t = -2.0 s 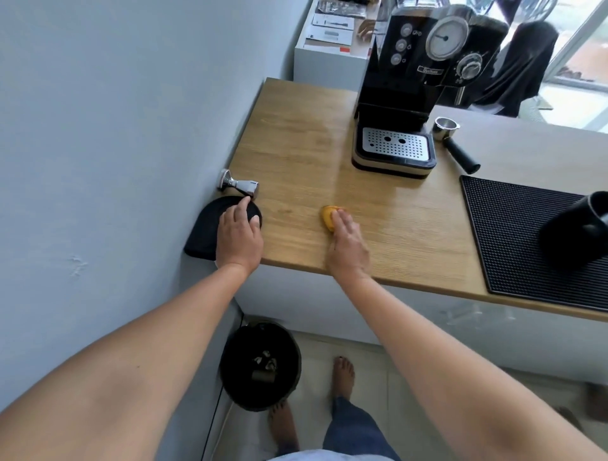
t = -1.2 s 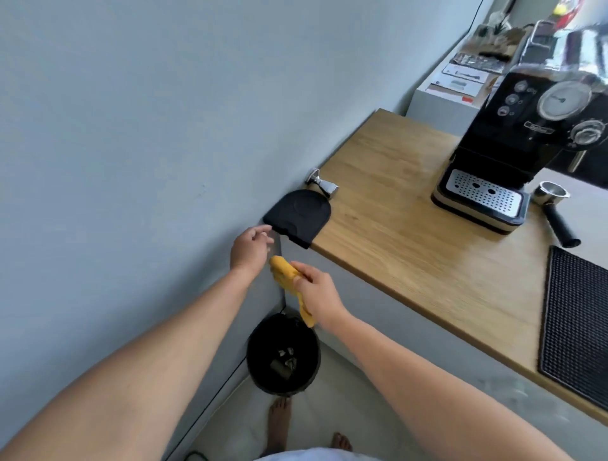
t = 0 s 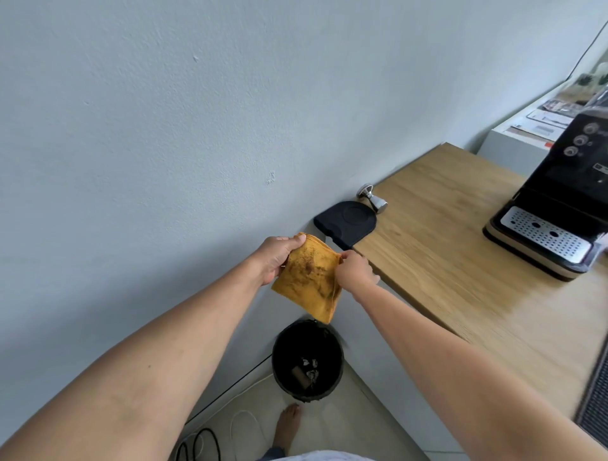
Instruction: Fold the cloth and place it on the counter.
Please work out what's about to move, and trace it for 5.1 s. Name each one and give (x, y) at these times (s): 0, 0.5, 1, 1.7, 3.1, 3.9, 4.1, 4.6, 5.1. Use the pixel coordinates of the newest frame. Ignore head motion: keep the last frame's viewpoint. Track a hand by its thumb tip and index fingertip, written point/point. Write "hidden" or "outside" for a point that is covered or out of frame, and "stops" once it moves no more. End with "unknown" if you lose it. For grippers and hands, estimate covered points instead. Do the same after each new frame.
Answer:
yellow cloth: (310, 276) (309, 274) (320, 279) (318, 265) (416, 186) (423, 190) (424, 188) (428, 172) (428, 178)
left hand: (306, 238)/(306, 247) (304, 245)/(304, 238) (292, 269)/(298, 263) (295, 246)/(294, 246) (411, 152)/(408, 153) (419, 165)/(427, 162) (420, 167)/(428, 161) (404, 162)/(410, 163) (361, 182)/(368, 186)
right hand: (345, 270)/(335, 258) (308, 279)/(313, 264) (340, 259)/(336, 257) (338, 256)/(339, 256) (453, 175)/(443, 178) (454, 178)/(450, 175) (451, 180)/(448, 177) (436, 181)/(431, 174) (399, 199)/(398, 195)

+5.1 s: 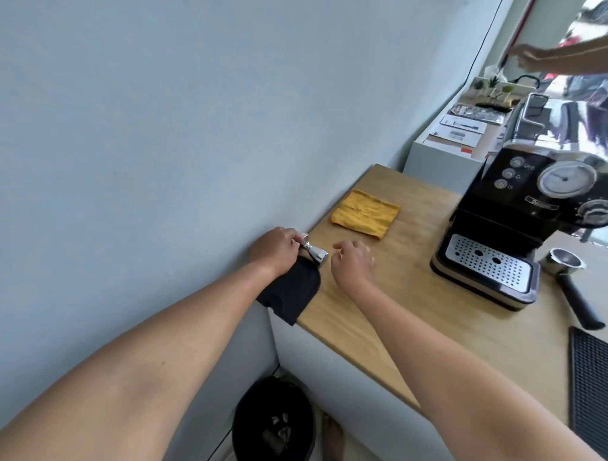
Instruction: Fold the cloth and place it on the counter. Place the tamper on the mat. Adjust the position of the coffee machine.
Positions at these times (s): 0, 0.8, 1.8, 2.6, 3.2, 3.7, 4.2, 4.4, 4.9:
metal coffee tamper: (313, 251) (309, 249) (340, 286) (334, 292) (331, 283) (328, 277) (328, 277) hidden hidden
small black tamping mat: (293, 288) (285, 286) (320, 312) (323, 315) (334, 298) stops
left hand: (293, 240)/(302, 241) (275, 298)/(274, 302) (313, 326)/(305, 330) (290, 301)/(273, 285) (409, 252)/(408, 240) (460, 291)/(435, 253) (464, 270)/(453, 250) (476, 259)/(458, 233) (473, 249)/(462, 225)
right hand: (339, 252)/(337, 244) (314, 260)/(319, 247) (337, 264)/(351, 279) (330, 260)/(337, 265) (476, 288)/(474, 278) (490, 302)/(524, 296) (502, 288)/(528, 276) (513, 278)/(537, 267) (510, 266)/(538, 254)

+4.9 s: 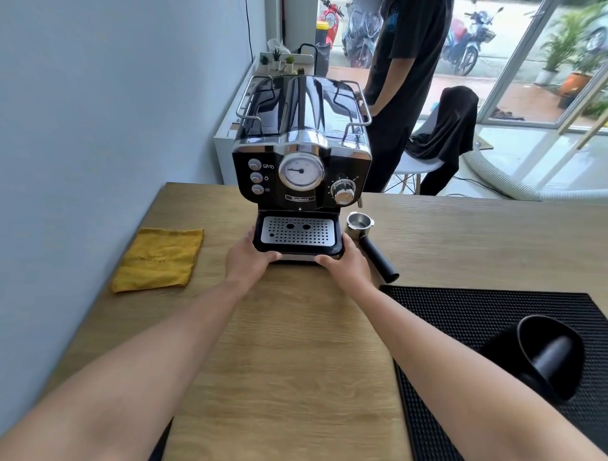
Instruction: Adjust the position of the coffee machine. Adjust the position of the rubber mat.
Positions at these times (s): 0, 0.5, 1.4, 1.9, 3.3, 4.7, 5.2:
portafilter with black handle: (369, 244) (369, 244) (367, 240) (365, 242) (295, 228) stops
large black rubber bar mat: (494, 371) (494, 371) (494, 371) (494, 371) (494, 371) (519, 410) (512, 387)
left hand: (282, 254)/(265, 230) (281, 257)/(264, 235) (282, 258)/(261, 233) (281, 257)/(260, 236) (273, 261)/(262, 242) (429, 379)/(399, 348) (418, 357)/(401, 362)
right hand: (317, 256)/(336, 232) (314, 259)/(338, 233) (369, 253)/(385, 247) (380, 258)/(382, 248) (337, 247)/(340, 232) outside outside

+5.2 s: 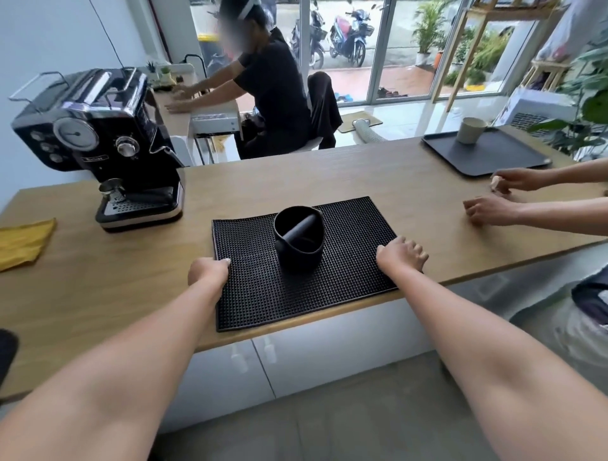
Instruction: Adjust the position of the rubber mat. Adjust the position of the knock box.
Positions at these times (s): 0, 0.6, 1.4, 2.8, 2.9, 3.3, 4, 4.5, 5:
large black rubber bar mat: (306, 266) (296, 267) (181, 291) (170, 297) (169, 297) (163, 297) (157, 295) stops
black knock box: (298, 238) (298, 238) (298, 238) (298, 238) (298, 238) (298, 238) (170, 256) (241, 224) (241, 221)
left hand: (228, 260)/(222, 270) (207, 248)/(209, 256) (57, 288)/(57, 298) (50, 309)/(45, 305) (51, 309)/(44, 307) (60, 288)/(57, 282) (108, 266)/(113, 260) (196, 220)/(196, 215) (199, 220)/(200, 211)
right hand: (382, 246)/(402, 245) (385, 238)/(384, 233) (264, 261)/(268, 258) (256, 272)/(267, 264) (257, 279)/(265, 271) (221, 260)/(231, 248) (177, 239)/(178, 250) (252, 213)/(255, 208) (253, 211)/(257, 202)

